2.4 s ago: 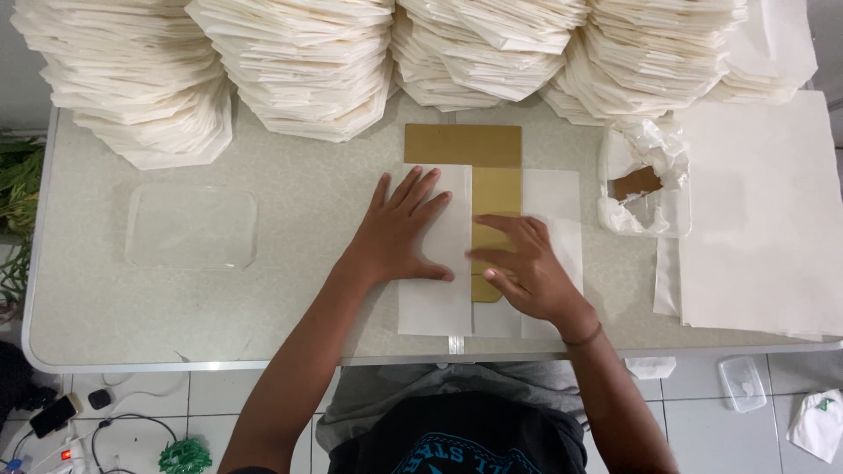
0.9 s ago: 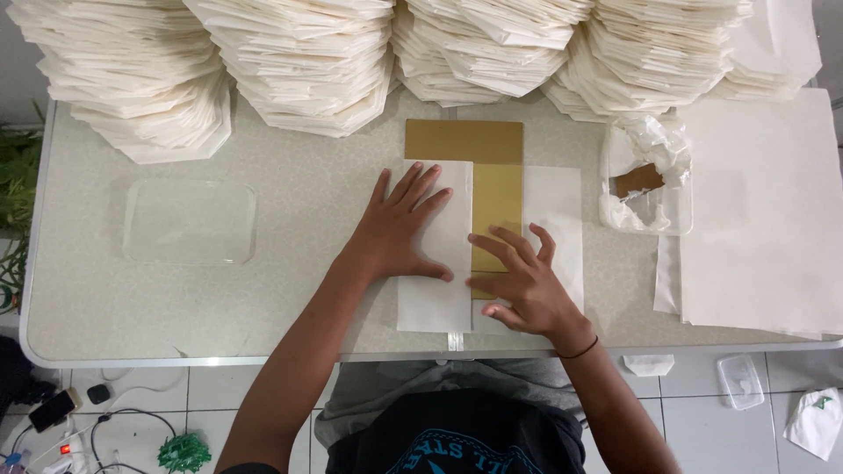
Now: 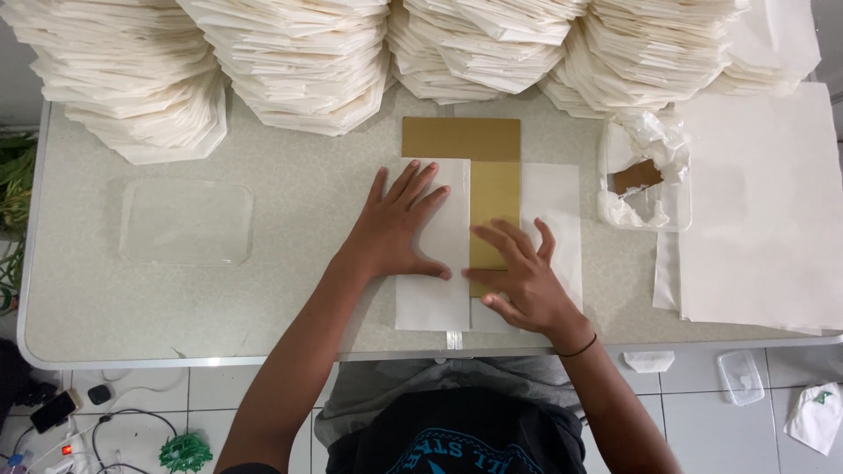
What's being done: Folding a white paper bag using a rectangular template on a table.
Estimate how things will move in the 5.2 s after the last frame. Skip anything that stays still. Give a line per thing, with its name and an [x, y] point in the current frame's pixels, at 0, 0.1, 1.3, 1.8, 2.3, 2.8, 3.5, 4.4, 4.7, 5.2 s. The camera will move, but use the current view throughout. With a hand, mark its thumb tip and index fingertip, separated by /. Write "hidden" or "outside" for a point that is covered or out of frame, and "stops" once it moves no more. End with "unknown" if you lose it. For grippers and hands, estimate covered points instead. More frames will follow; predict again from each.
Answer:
left hand: [453, 280]/[448, 194] [453, 280]/[448, 194] [452, 282]/[447, 194] [449, 280]/[446, 188] [450, 280]/[445, 188] [450, 280]/[445, 189] [455, 287]/[446, 202] [453, 298]/[452, 202] stops
right hand: [480, 300]/[463, 283] [481, 310]/[461, 295] [584, 222]/[590, 218] [610, 216]/[612, 213] [610, 220]/[609, 220] [608, 223]/[616, 220] [513, 288]/[482, 265] [479, 299]/[467, 289] stops

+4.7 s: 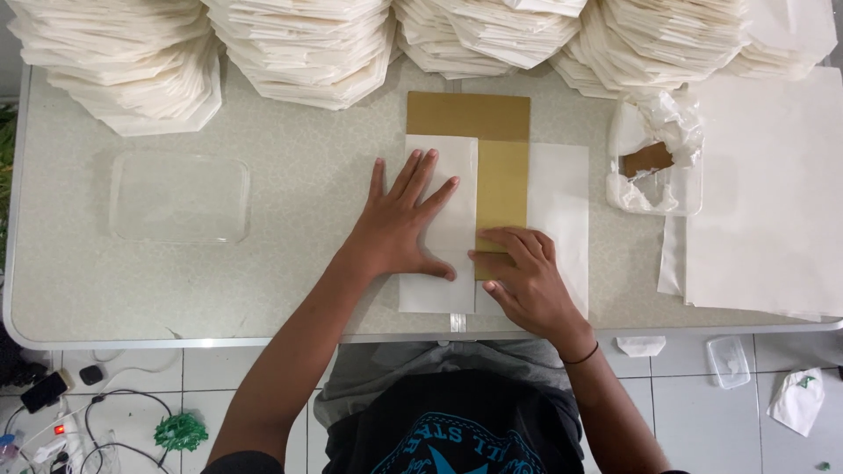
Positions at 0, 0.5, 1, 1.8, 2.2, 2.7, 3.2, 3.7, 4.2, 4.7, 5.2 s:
white paper sheet folded into a bag: [493, 228] [493, 229] [491, 229] [491, 211] stops
left hand: [458, 281]/[459, 182] [457, 281]/[458, 182] [456, 280]/[457, 182] [455, 263]/[457, 164] stops
right hand: [482, 277]/[474, 268] [485, 282]/[470, 269] [486, 298]/[468, 289] [470, 267]/[461, 235] [472, 296]/[472, 250] [472, 294]/[466, 260] [477, 291]/[469, 270] [487, 293]/[467, 270] [471, 302]/[467, 270] [469, 307]/[464, 277] [469, 312]/[467, 277]

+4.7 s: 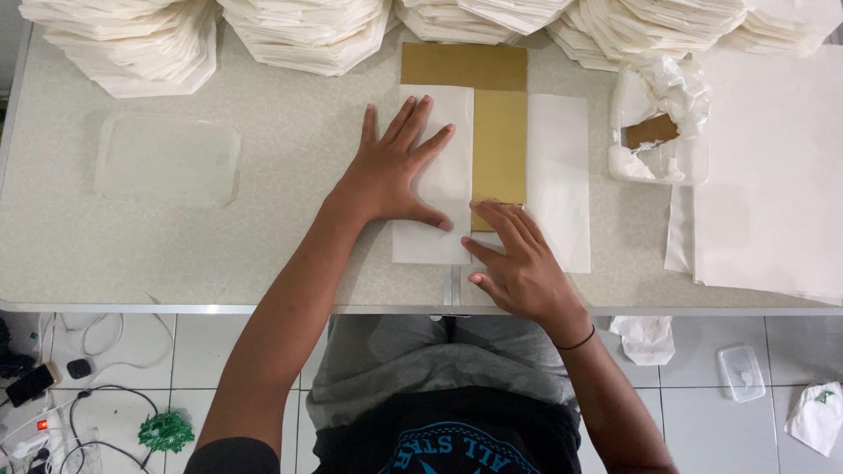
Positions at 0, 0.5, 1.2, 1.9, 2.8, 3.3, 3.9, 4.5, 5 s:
white paper sheet folded into a bag: [491, 179] [491, 179] [492, 180] [492, 179] [487, 181] [464, 184] [471, 190] [462, 184] [460, 185]
right hand: [464, 274]/[460, 248] [463, 279]/[464, 248] [473, 290]/[466, 271] [491, 284]/[470, 257] [595, 219]/[612, 193] [572, 219]/[567, 181] [547, 123]/[548, 88] [494, 112]/[511, 72] [468, 114]/[480, 72]

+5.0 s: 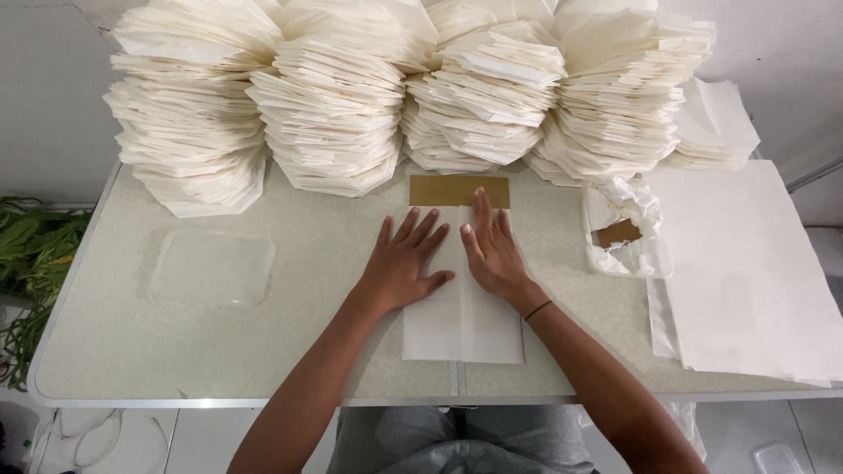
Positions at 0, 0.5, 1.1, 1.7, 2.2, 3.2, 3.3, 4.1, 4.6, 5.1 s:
left hand: [454, 274]/[447, 228] [452, 275]/[449, 227] [451, 275]/[448, 230] [452, 280]/[454, 244] stops
right hand: [464, 226]/[472, 193] [444, 258]/[462, 211] [446, 251]/[456, 204] [456, 252]/[460, 205] [475, 247]/[467, 207] [505, 410]/[466, 354] [496, 377]/[471, 331] [456, 234]/[488, 174] [465, 264]/[464, 210] [477, 363]/[463, 323]

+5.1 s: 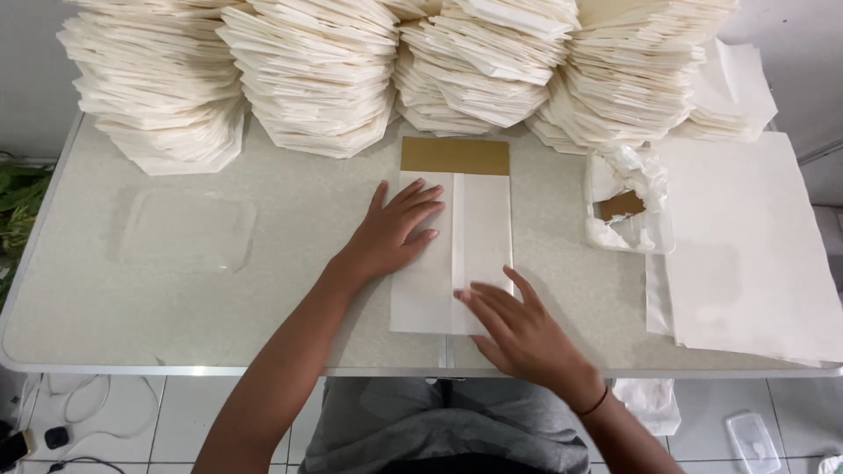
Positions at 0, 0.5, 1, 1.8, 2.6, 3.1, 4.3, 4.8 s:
left hand: [435, 232]/[442, 209] [438, 234]/[443, 212] [440, 247]/[444, 224] [436, 282]/[441, 215] [441, 272]/[443, 222] [448, 260]/[442, 236] [466, 226]/[461, 212] [464, 216]/[463, 202]
right hand: [468, 336]/[455, 295] [489, 312]/[473, 260] [473, 272]/[483, 226] [460, 250]/[478, 189] [488, 268]/[506, 204] [470, 257]/[482, 190] [482, 219]/[481, 193] [469, 233]/[483, 190]

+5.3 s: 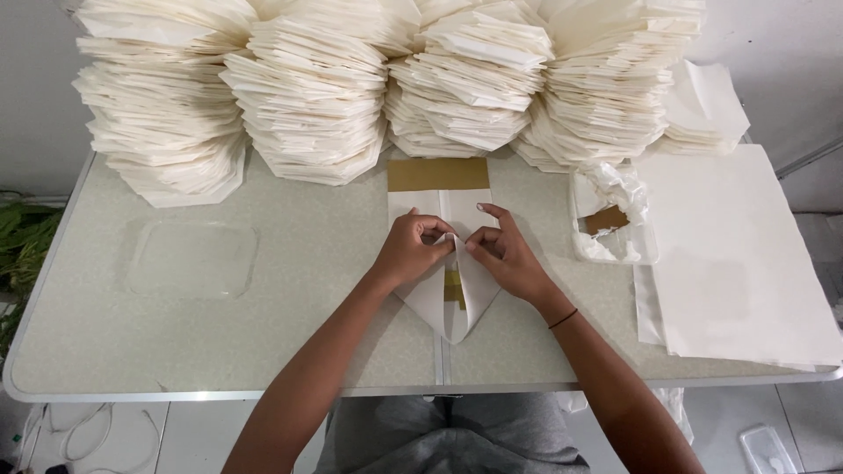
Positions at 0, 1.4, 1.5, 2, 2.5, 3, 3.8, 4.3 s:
left hand: [458, 245]/[456, 239] [445, 240]/[448, 231] [445, 241]/[447, 232] [442, 243]/[447, 227] [444, 239]/[445, 222] [424, 269]/[430, 233] [426, 249]/[428, 230] [431, 242]/[426, 230]
right hand: [469, 247]/[478, 207] [459, 244]/[476, 199] [458, 243]/[473, 198] [450, 232]/[466, 192] [455, 234]/[470, 197] [460, 239]/[462, 205] [472, 258]/[470, 222] [457, 243]/[474, 212]

